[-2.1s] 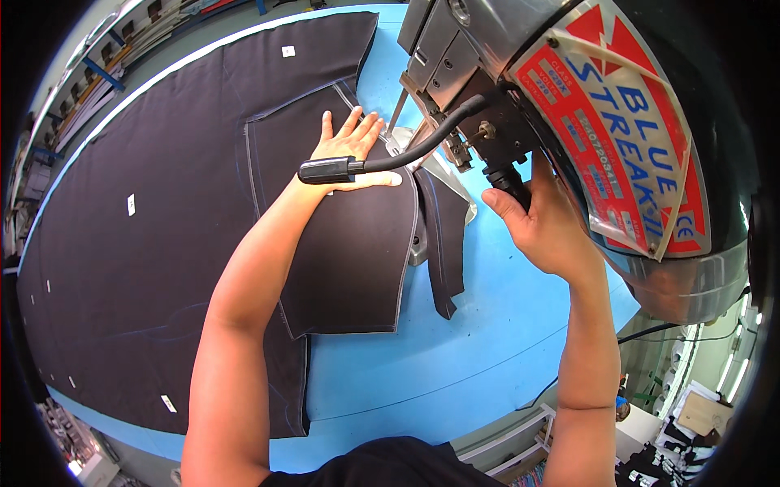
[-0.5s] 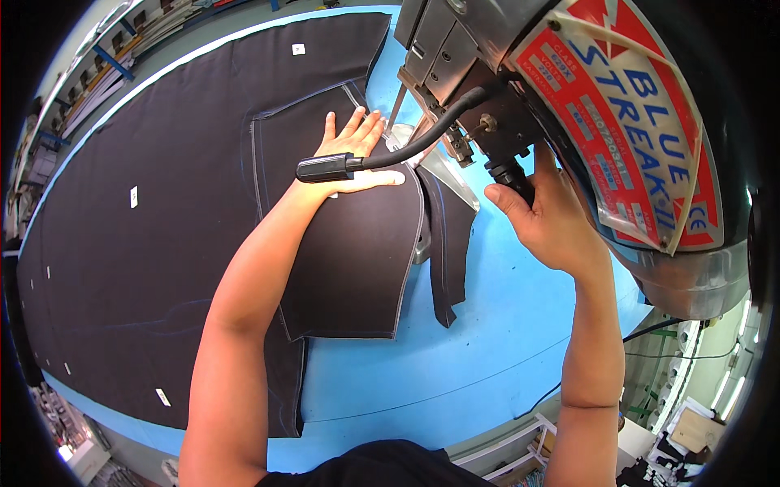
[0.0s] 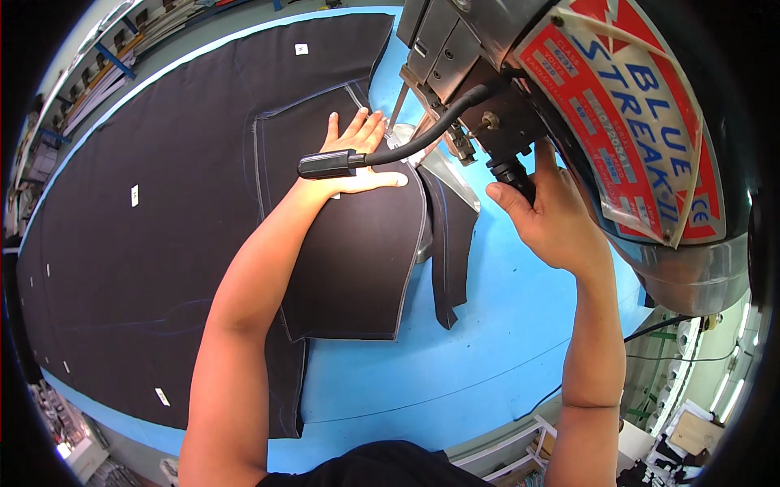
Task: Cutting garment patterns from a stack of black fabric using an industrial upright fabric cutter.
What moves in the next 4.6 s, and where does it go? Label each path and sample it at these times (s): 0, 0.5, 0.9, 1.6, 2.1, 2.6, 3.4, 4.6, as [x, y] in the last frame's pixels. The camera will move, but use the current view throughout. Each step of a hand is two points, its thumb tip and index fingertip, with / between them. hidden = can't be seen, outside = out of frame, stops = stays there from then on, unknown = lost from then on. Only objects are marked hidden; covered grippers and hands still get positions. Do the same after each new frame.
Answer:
upright electric fabric cutter: [575, 122] [574, 116] [569, 110] [567, 96] [566, 90] [560, 78] [551, 61] [537, 39]
left hand: [402, 187]/[381, 114] [397, 182]/[376, 109] [396, 180]/[372, 109] [396, 181]/[370, 110] [395, 175]/[368, 107] [397, 173]/[363, 104] [390, 161]/[355, 99] [386, 155]/[348, 96]
right hand: [492, 190]/[517, 153] [487, 186]/[515, 143] [485, 179]/[517, 132] [477, 168]/[504, 124] [475, 167]/[504, 113] [472, 158]/[502, 101] [464, 148]/[500, 90] [455, 136]/[493, 85]

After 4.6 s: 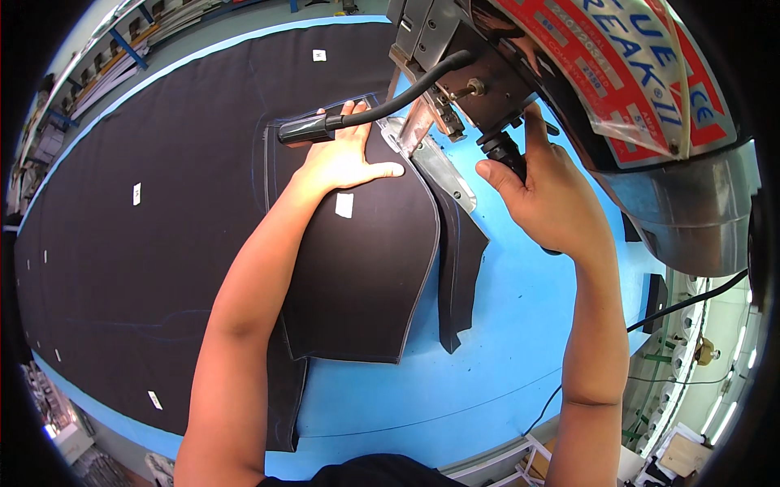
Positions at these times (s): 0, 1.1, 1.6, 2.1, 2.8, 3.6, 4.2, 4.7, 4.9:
upright electric fabric cutter: [568, 71] [557, 54] [552, 50] [542, 45] [532, 37] [521, 29] [508, 24] [500, 21] [495, 20]
right hand: [479, 165]/[518, 113] [474, 149]/[518, 105] [473, 147]/[518, 101] [466, 140]/[515, 89] [462, 133]/[509, 88] [453, 126]/[503, 83] [442, 118]/[498, 77] [437, 109]/[490, 69] [436, 108]/[484, 71]

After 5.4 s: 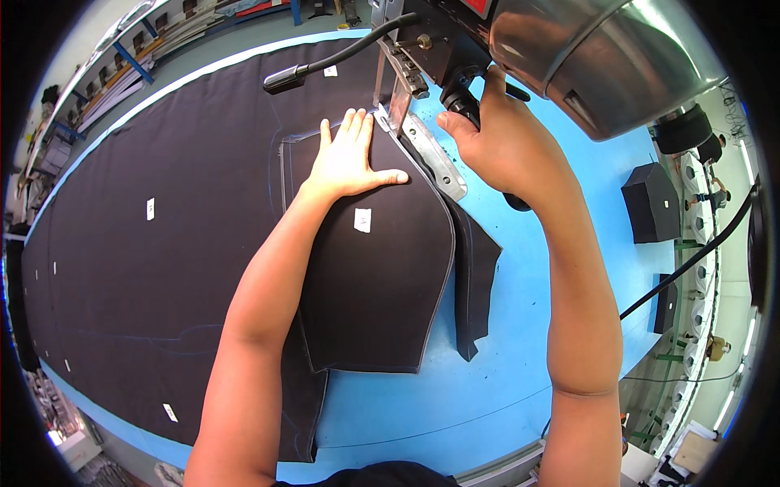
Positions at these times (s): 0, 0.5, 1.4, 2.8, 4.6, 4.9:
upright electric fabric cutter: [494, 29] [485, 28] [469, 23] [459, 24] [626, 185] [641, 236]
curved black fabric offcut strip: [475, 276] [475, 276] [475, 276] [481, 298] [541, 419] [541, 419]
right hand: [449, 117]/[481, 116] [443, 113]/[482, 102] [435, 103]/[474, 96] [422, 95]/[448, 99] [557, 269]/[589, 234] [558, 312]/[585, 294]

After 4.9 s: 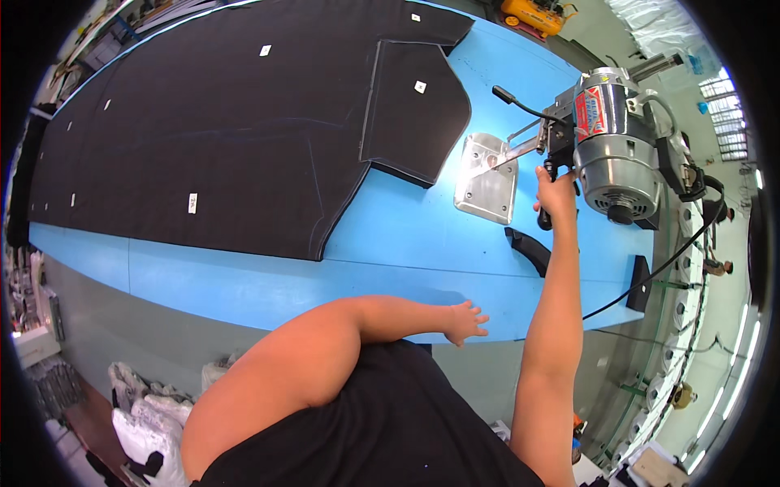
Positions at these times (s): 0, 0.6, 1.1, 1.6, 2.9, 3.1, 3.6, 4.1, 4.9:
upright electric fabric cutter: [592, 129] [589, 204] [554, 228] [530, 209] [548, 241] [552, 248] [558, 258] [569, 272] [556, 260]
left hand: [459, 346]/[485, 331] [380, 321]/[384, 304] [339, 317]/[332, 307] [327, 284]/[330, 257] [382, 261]/[391, 225] [384, 267]/[392, 228] [394, 268]/[399, 227] stops
right hand: [538, 167]/[559, 175] [531, 238]/[557, 230] [516, 273]/[527, 256] [523, 244]/[518, 232] [542, 268]/[532, 254] [531, 275]/[527, 263] [508, 286]/[514, 279] [490, 295]/[505, 293] [479, 287]/[490, 278]

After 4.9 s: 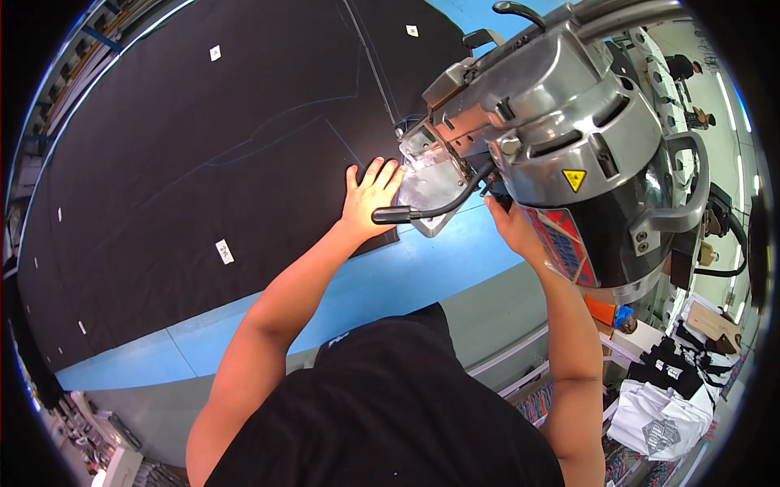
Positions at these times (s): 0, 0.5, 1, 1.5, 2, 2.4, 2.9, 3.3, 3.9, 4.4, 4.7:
upright electric fabric cutter: [558, 152] [548, 154] [552, 156] [546, 152] [547, 145] [547, 138] [533, 129] [529, 125] [529, 123] [532, 125] [537, 123]
left hand: [414, 213]/[400, 169] [402, 206]/[395, 165] [403, 210]/[395, 168] [397, 204]/[391, 162] [390, 192]/[386, 145] [390, 189]/[385, 142] [387, 185]/[384, 135] unknown
right hand: [496, 201]/[503, 189] [475, 204]/[489, 167] [467, 205]/[487, 177] [457, 195]/[480, 184] [454, 191]/[477, 183] [451, 185]/[467, 192] [446, 181]/[463, 185] [446, 176]/[465, 176] [449, 175]/[468, 170] [445, 175]/[463, 164] [444, 174]/[460, 162]

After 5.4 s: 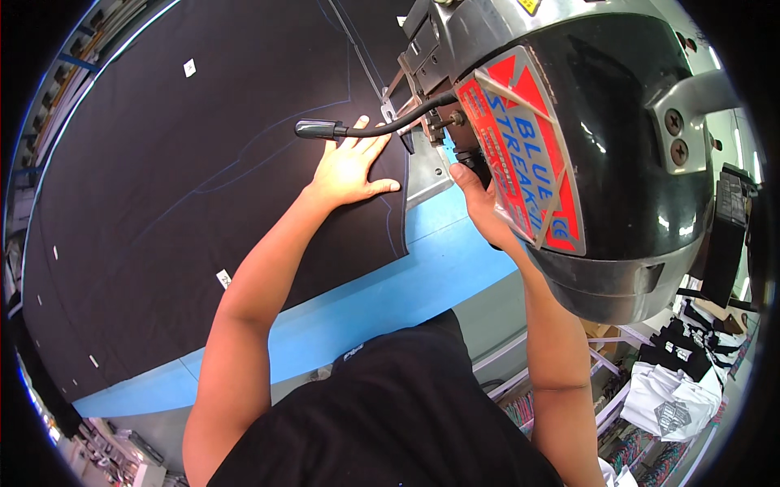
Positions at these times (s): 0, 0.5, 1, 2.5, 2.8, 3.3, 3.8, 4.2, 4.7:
upright electric fabric cutter: [542, 112] [532, 114] [524, 120] [521, 119] [536, 131] [539, 131] [533, 117] [526, 114] [521, 102]
left hand: [395, 189]/[386, 131] [396, 191]/[384, 134] [396, 190]/[384, 132] [389, 192]/[384, 137] [397, 199]/[392, 142] [396, 198]/[397, 140] [400, 193]/[416, 143] [412, 197]/[424, 149] [406, 189]/[430, 142]
right hand: [450, 171]/[498, 148] [446, 165]/[490, 148] [441, 177]/[477, 147] [461, 184]/[483, 168] [468, 179]/[498, 157] [468, 166]/[498, 149] [459, 157]/[482, 148] [453, 150]/[478, 139] [450, 138]/[478, 123]

